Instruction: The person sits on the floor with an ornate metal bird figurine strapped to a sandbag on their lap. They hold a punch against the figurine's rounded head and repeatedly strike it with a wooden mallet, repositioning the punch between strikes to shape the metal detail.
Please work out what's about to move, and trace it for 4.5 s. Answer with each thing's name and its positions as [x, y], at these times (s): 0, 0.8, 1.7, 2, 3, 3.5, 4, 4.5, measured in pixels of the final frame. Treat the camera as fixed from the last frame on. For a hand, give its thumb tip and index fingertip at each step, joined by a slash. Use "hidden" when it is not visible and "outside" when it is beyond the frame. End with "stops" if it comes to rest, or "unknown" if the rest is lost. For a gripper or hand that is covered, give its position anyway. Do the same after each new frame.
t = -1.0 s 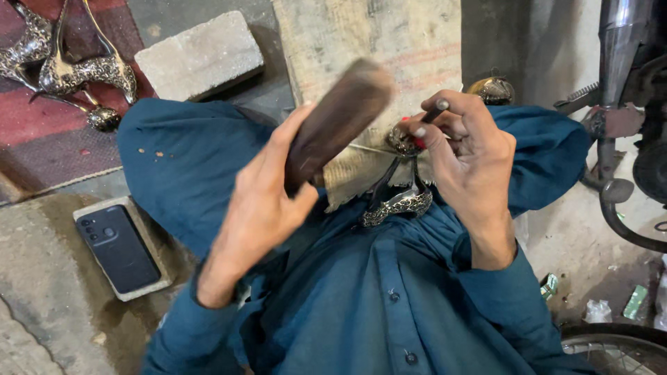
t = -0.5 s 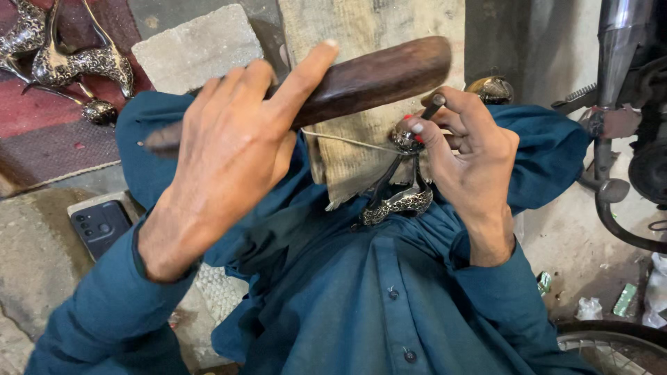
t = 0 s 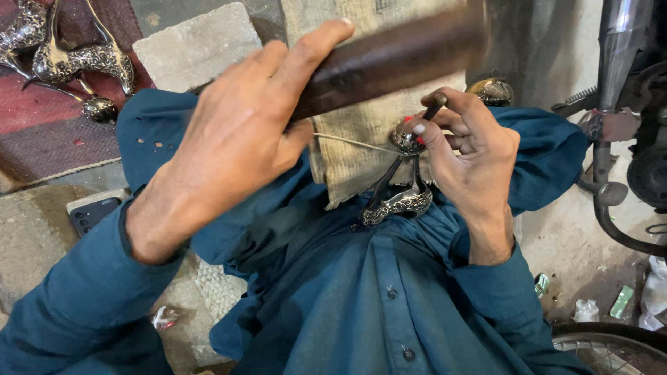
dark wooden mallet: [339, 79] [319, 71] [366, 70] [370, 51] [344, 46] [366, 75] [394, 54] [378, 16]
left hand: [299, 114]/[342, 30] [294, 99]/[332, 23] [316, 99]/[377, 25] [310, 94]/[364, 27] [312, 110]/[336, 11] [318, 106]/[385, 22] [345, 88]/[409, 3] [333, 90]/outside

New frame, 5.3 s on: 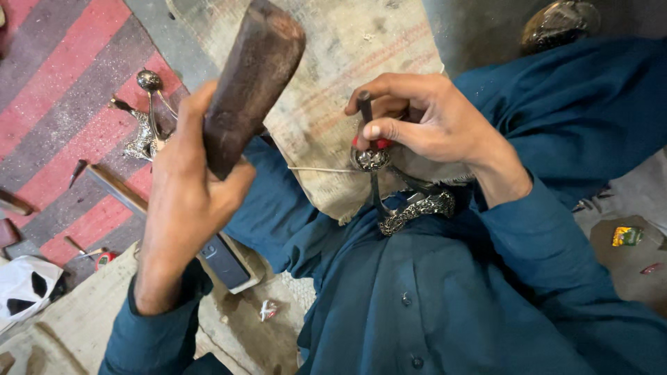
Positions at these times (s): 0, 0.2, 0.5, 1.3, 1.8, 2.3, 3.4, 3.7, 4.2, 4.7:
dark wooden mallet: [243, 102] [259, 105] [265, 103] [244, 82] [265, 110] [261, 89] [263, 93] [256, 92] [219, 122] [270, 188]
metal punch with red band: [367, 117] [368, 119] [366, 122] [364, 122] [363, 122] [361, 120] [360, 122] [360, 119] [441, 69] [474, 213]
left hand: [240, 163]/[219, 85] [246, 159]/[234, 85] [250, 159]/[255, 77] [250, 149]/[244, 64] [243, 144]/[250, 63] [247, 140]/[245, 52] [233, 129]/[249, 55] [229, 116]/[240, 41] [239, 173]/[206, 119] [398, 251]/[386, 212]
right hand: [373, 133]/[356, 111] [370, 136]/[354, 109] [372, 137]/[358, 108] [371, 135]/[354, 108] [370, 135]/[353, 113] [371, 134]/[349, 104] [368, 132]/[343, 110] [364, 131]/[342, 110] [446, 68]/[436, 46] [468, 217]/[455, 206]

